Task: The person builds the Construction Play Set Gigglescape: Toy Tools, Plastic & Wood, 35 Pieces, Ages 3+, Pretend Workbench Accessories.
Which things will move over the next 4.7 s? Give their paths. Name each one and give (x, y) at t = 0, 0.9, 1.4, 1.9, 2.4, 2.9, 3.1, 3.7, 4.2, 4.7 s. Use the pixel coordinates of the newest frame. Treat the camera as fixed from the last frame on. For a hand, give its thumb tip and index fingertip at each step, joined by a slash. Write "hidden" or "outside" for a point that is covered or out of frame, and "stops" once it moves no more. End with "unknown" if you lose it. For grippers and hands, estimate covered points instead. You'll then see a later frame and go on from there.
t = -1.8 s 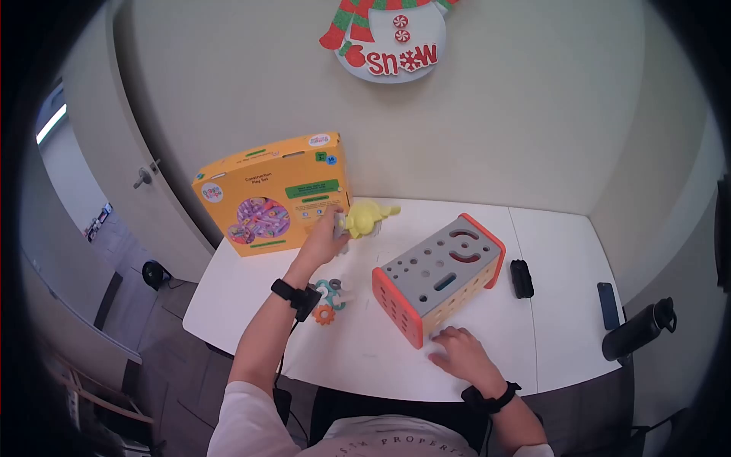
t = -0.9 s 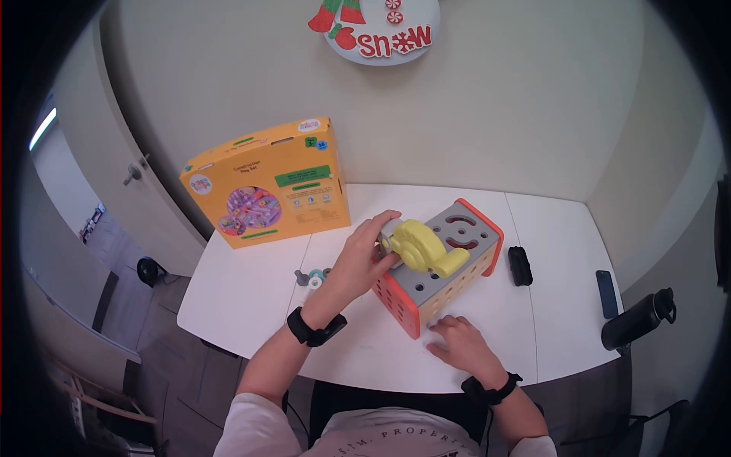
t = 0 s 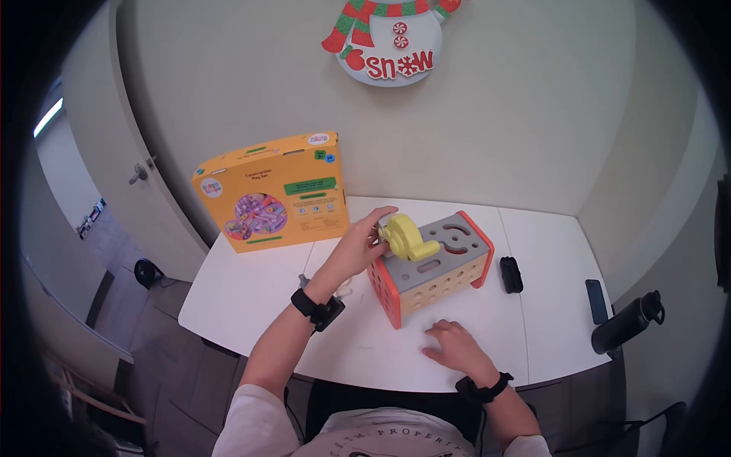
left hand: (386, 247)/(396, 212) (343, 278)/(345, 270) (361, 311)/(362, 303) (358, 313)/(361, 305) (359, 272)/(356, 252) (391, 251)/(385, 237) (394, 249)/(385, 235) (392, 250)/(386, 233) stops
right hand: (426, 352)/(429, 335) (428, 350)/(431, 335) (422, 351)/(421, 335) (419, 351)/(418, 335) (426, 319)/(427, 307) (390, 302)/(394, 267) stops

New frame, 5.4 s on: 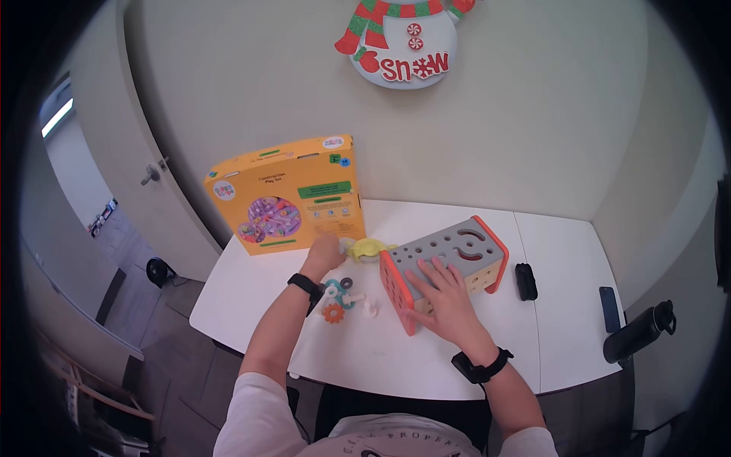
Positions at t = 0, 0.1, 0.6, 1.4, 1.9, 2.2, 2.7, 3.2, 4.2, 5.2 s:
white toy bolt: (371, 307) (371, 307) (371, 307) (369, 278) (375, 276) (379, 274) stops
orange toy gear: (332, 312) (332, 312) (332, 312) (332, 312) (332, 312) (332, 312) (332, 312) (341, 315) (425, 332) (409, 345)
left hand: (345, 253)/(334, 252) (348, 256)/(340, 252) (360, 260)/(353, 249) (373, 290)/(376, 268) (375, 280)/(371, 273) (376, 278)/(374, 258) (341, 304)/(341, 292) (344, 316)/(339, 308) (328, 317)/(324, 302) (403, 349)/(398, 339)

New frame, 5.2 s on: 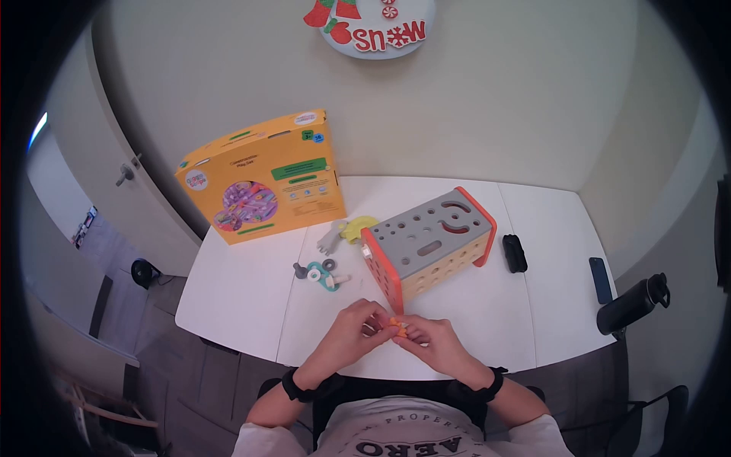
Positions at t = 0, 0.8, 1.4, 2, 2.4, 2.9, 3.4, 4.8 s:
orange toy gear: (399, 328) (451, 294) (453, 282) (450, 276) (450, 294) stops
white toy bolt: (399, 324) (450, 283) (451, 277) (449, 282) (447, 298) stops
gray toy bolt: (299, 271) (299, 271) (299, 271) (299, 271) (299, 271) (300, 270) (404, 323) (479, 274)
left hand: (393, 331)/(386, 322) (392, 311)/(391, 279) (401, 291)/(400, 263) (395, 297)/(396, 271) (364, 291)/(357, 260) (297, 273)/(298, 262) (390, 326)/(398, 313) (391, 301)/(401, 270)
right hand: (399, 340)/(394, 320) (446, 304)/(442, 286) (449, 293)/(449, 268) (440, 290)/(448, 270) (457, 285)/(461, 269) (459, 288)/(461, 273) (425, 343)/(419, 317) (466, 279)/(480, 277)

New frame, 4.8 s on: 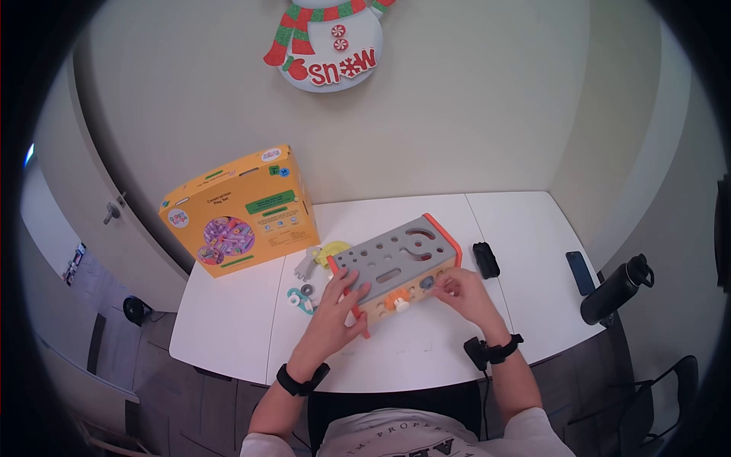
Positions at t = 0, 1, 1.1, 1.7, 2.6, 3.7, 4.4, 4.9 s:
wooden toy workbench with orange ends: (395, 271) (396, 279) (395, 278) (391, 290) (391, 294) (390, 296) stops
gray toy bolt: (427, 283) (414, 293) (414, 293) (414, 293) (414, 293) (414, 293) hidden hidden
left hand: (363, 317)/(368, 288) (361, 329)/(339, 301) (360, 326)/(339, 298) (331, 308)/(321, 286) (321, 304)/(328, 292) (330, 320)/(318, 283) (334, 312)/(329, 289) (299, 313)/(297, 302)
right hand: (433, 290)/(446, 287) (447, 296)/(447, 258) (449, 292)/(449, 255) (449, 276)/(446, 257) (462, 264)/(446, 267) (458, 278)/(451, 258) (456, 266)/(444, 267) (463, 266)/(463, 254)

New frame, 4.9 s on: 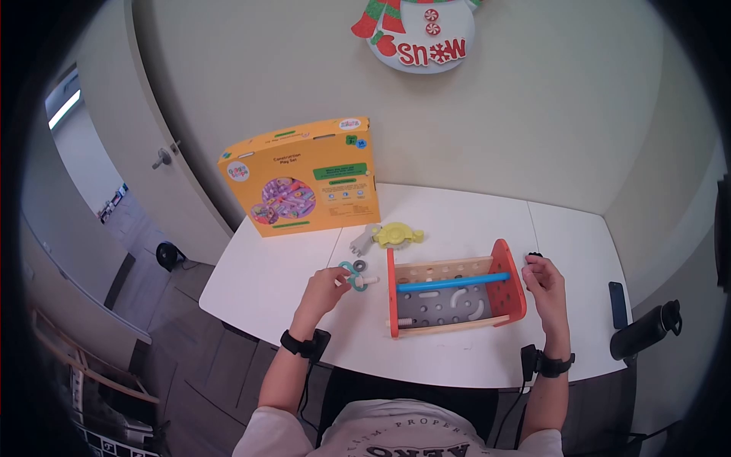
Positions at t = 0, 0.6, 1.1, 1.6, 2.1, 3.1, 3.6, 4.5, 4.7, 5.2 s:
white toy nut: (344, 275) (347, 267) (415, 312) (419, 315) hidden hidden hidden hidden hidden hidden
left hand: (348, 287)/(348, 276) (352, 279)/(353, 261) (415, 327)/(422, 299) (398, 333)/(373, 300) (406, 328)/(384, 281) (405, 329)/(380, 259) stops
right hand: (524, 271)/(525, 260) (521, 283)/(523, 270) (423, 318)/(421, 298) (424, 316)/(427, 311) (414, 319)/(414, 315) (410, 317)/(410, 319) (412, 317)/(409, 316) (403, 307)/(404, 306) (403, 299)/(403, 299) (407, 294)/(407, 295)

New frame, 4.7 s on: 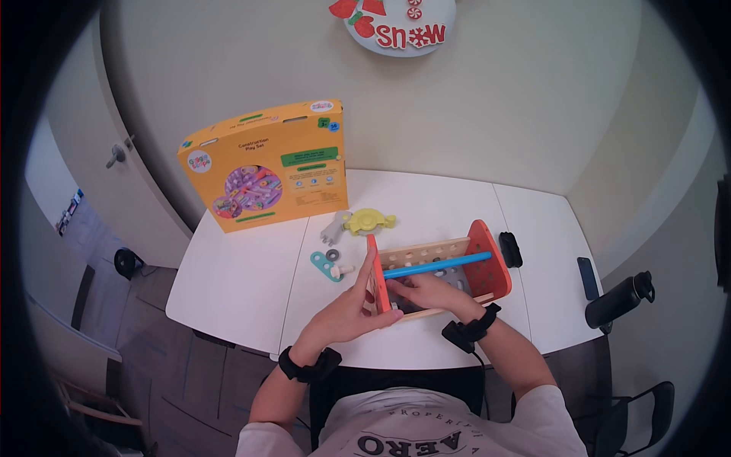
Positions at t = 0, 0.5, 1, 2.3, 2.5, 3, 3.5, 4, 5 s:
gray toy nut: (332, 255) (332, 255) (332, 255) (332, 255) (332, 255) (332, 255) (332, 255) (334, 255) (429, 261)
left hand: (398, 316)/(369, 246) (399, 315)/(369, 245) (395, 315)/(369, 247) (394, 295)/(366, 243) (390, 278)/(369, 235) (393, 284)/(378, 244) (374, 319)/(383, 302) (334, 257)/(331, 247) (422, 268)/(423, 251)
right hand: (387, 286)/(385, 286) (390, 280)/(388, 281) (388, 282)/(384, 283) (407, 299)/(409, 284) (418, 294)/(423, 283) (419, 300)/(416, 286) (442, 294)/(425, 280) (439, 282)/(424, 270) (437, 273)/(431, 267)

